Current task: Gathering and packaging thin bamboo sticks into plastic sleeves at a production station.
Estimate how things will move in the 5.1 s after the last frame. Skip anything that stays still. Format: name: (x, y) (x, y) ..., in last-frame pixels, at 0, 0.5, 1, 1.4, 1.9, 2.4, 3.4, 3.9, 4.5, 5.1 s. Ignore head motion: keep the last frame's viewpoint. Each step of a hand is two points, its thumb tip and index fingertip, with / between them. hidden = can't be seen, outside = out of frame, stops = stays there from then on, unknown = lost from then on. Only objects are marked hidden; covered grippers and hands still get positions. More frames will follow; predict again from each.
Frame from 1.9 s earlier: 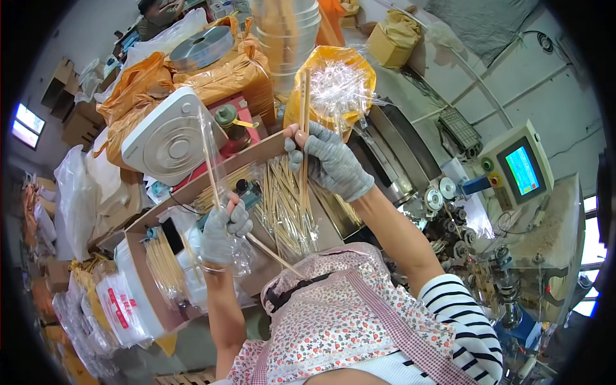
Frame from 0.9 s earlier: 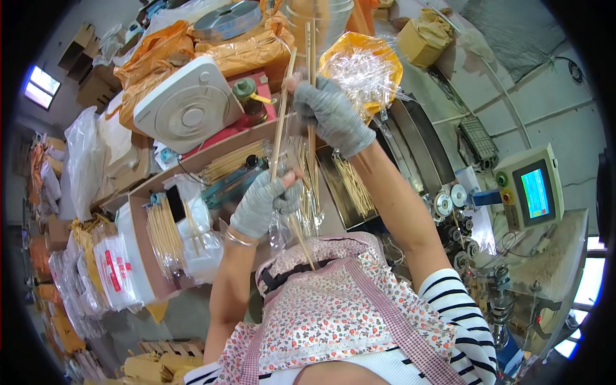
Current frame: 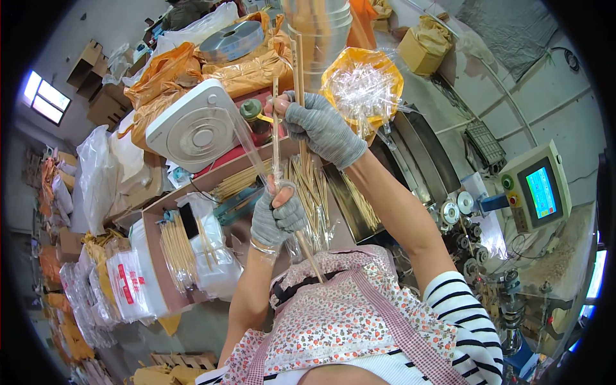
bunch of bare bamboo sticks: (300, 101) (335, 63) (328, 198) (313, 223) (321, 184) (298, 150) (364, 176) hidden hidden hidden
bunch of clear plastic sleeves: (264, 173) (264, 178) (201, 174) (222, 172) (245, 197) (273, 199) (282, 246) (299, 247) (274, 238) (267, 223)
sleeved bamboo stick: (304, 243) (302, 248) (257, 198) (274, 213) (247, 176) (281, 176) hidden hidden hidden hidden
pair of bamboo sticks: (276, 135) (306, 103) hidden hidden hidden hidden hidden hidden hidden hidden
pair of bamboo sticks: hidden hidden hidden hidden hidden hidden hidden (301, 223) (282, 195) (284, 182)
sleeved bamboo stick: hidden hidden hidden hidden hidden hidden hidden (310, 268) (281, 297) (272, 287)
left hand: (270, 175)/(275, 206) (260, 178)/(270, 200) (189, 158)/(201, 176) (233, 166)/(239, 173) (255, 191)/(282, 197) (287, 201)/(312, 217) (291, 250)/(286, 254) (306, 251)/(308, 255) (284, 247)/(295, 252) (273, 241)/(281, 253)
right hand: (281, 104)/(270, 111) (332, 58)/(334, 53) (319, 200)/(312, 203) (309, 241)/(311, 241) (316, 205)/(313, 202) (282, 158)/(274, 159) (362, 187)/(365, 183) (308, 221)/(309, 225) (283, 232)/(284, 236) (275, 211)/(274, 217)

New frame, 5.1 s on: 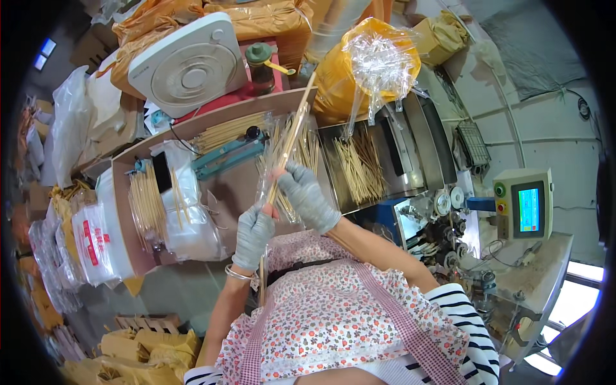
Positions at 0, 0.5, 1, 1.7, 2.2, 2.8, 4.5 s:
bunch of clear plastic sleeves: (264, 183) (260, 166) (259, 167) (236, 193) (137, 208) (163, 184) (162, 166)
pair of bamboo sticks: (292, 138) (294, 123) (298, 124) (375, 68) (383, 97) (335, 196) (296, 186)
sleeved bamboo stick: (264, 260) (262, 253) (271, 260) (250, 276) (183, 267) (212, 270) (251, 197)
left hand: (270, 205)/(276, 220) (273, 191)/(283, 192) (276, 192)/(285, 205) (246, 214)/(256, 227) (153, 207)/(158, 208) (173, 183)/(184, 189) (164, 158)/(170, 157)
right hand: (277, 170)/(273, 177) (314, 118)/(306, 120) (300, 136)/(304, 142) (418, 40)/(409, 41) (408, 62)/(398, 74) (330, 186)/(331, 187) (293, 198)/(290, 197)

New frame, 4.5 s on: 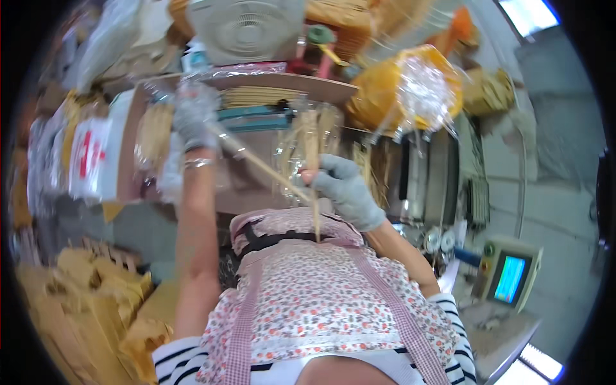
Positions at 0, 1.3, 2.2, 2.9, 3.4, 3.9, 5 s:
bunch of clear plastic sleeves: (188, 101) (267, 88) (203, 76) (226, 75) hidden hidden hidden
pair of bamboo sticks: (312, 168) (318, 170) (367, 179) (402, 202) (411, 194) (387, 186) hidden
sleeved bamboo stick: (260, 164) (301, 186) (329, 146) (398, 175) (422, 179) (385, 179) hidden
left hand: (193, 94)/(198, 95) (276, 89)/(286, 100) (193, 69)/(187, 67) (236, 73)/(240, 79) unknown
right hand: (305, 178)/(302, 176) (294, 169)/(295, 177) (351, 188)/(346, 198) (407, 190)/(386, 186) (420, 187)/(417, 179) (389, 177)/(386, 173) (329, 165)/(328, 166)

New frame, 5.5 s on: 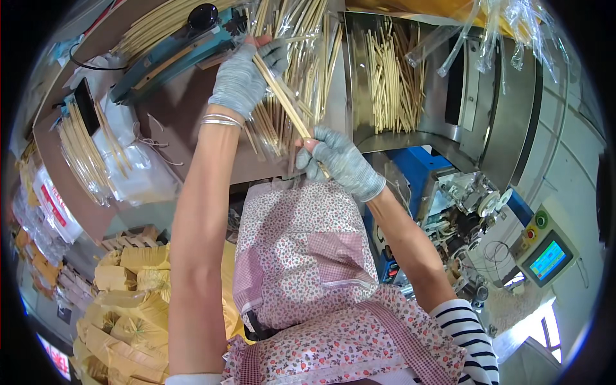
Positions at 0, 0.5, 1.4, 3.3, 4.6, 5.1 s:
pair of bamboo sticks: (289, 111) (292, 133) (304, 122) (319, 122) (314, 134) (300, 140)
pair of bamboo sticks: hidden hidden (288, 105) (256, 105) (240, 122) (231, 92)
bunch of clear plastic sleeves: hidden hidden hidden hidden (200, 124) (240, 108)
left hand: (249, 37)/(267, 40) (251, 48)/(260, 56) (205, 93)/(208, 95) (225, 120)/(225, 130) (181, 104)/(191, 101) (246, 109)/(260, 117)
right hand: (310, 142)/(299, 146) (276, 100)/(271, 108) (371, 141)/(369, 141) (298, 111)/(301, 100) (303, 142)/(304, 147) (276, 150)/(276, 157)

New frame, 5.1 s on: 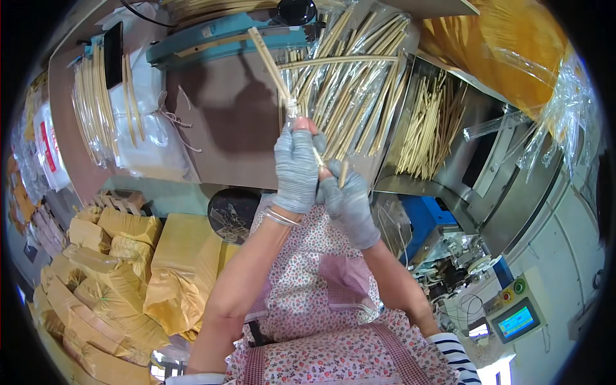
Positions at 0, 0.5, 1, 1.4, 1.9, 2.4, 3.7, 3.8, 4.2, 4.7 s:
pair of bamboo sticks: (344, 173) (370, 87) (396, 110) (392, 118) (398, 103) (373, 186) (373, 238) (385, 229) (351, 225) (402, 208)
pair of bamboo sticks: (287, 98) (334, 104) (367, 97) (367, 103) (352, 116) (261, 117) (290, 49) (251, 70) (297, 79) (328, 146)
pair of bamboo sticks: hidden hidden hidden hidden hidden hidden (337, 187) (332, 184) (322, 163) (331, 242)
bunch of clear plastic sleeves: (294, 120) (322, 148) (274, 125) (299, 148) (310, 148) (262, 168) (296, 152) (292, 160) (308, 191) (310, 257)
left hand: (300, 124)/(312, 137) (332, 147)/(338, 162) (287, 130)/(290, 143) (315, 138)/(322, 149) (328, 145)/(326, 152) (273, 175)/(278, 164) (311, 98)/(317, 112) (289, 111)/(299, 126) (328, 166)/(335, 182) (329, 249)/(334, 260)
right hand: (317, 176)/(314, 182) (354, 80)/(349, 81) (410, 66)/(402, 60) (403, 74)/(396, 70) (389, 79)/(386, 78) (367, 154)/(365, 155) (360, 247)/(356, 242) (362, 236)/(358, 237) (331, 225)/(325, 221) (428, 156)/(389, 149)

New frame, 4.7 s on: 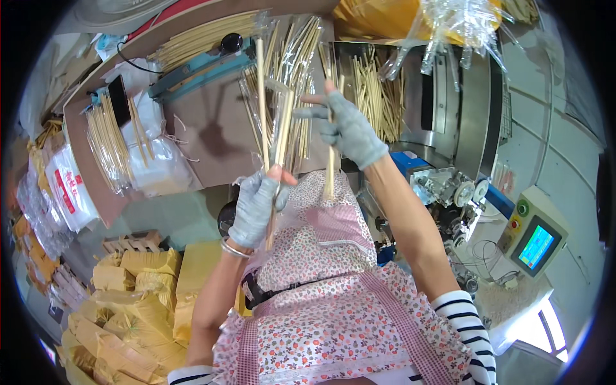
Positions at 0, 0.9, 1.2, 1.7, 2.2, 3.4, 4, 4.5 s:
pair of bamboo sticks: (332, 135) (288, 114) (266, 180) (269, 155) (271, 220) (289, 222) (326, 178) (473, 67)
pair of bamboo sticks: (262, 106) (238, 133) (208, 111) (206, 113) (205, 58) (246, 87) (242, 75) (124, 184)
pair of bamboo sticks: (279, 164) (251, 215) (248, 205) (270, 223) (278, 266) (279, 246) (283, 233) (463, 68)
bunch of clear plastic sleeves: (268, 178) (239, 211) (234, 201) (250, 196) (226, 181) (240, 205) (249, 210) (176, 224)
left hand: (276, 165)/(290, 183) (260, 211)/(268, 228) (249, 187)/(264, 198) (275, 200)/(276, 184) (238, 188)/(256, 175) (254, 204)/(267, 186) (279, 199)/(297, 197) (159, 210)/(169, 212)
right hand: (326, 89)/(309, 101) (252, 106)/(253, 115) (233, 157)/(240, 168) (252, 170)/(258, 170) (266, 233)/(272, 225) (275, 230)/(277, 208) (270, 150)/(258, 160) unknown

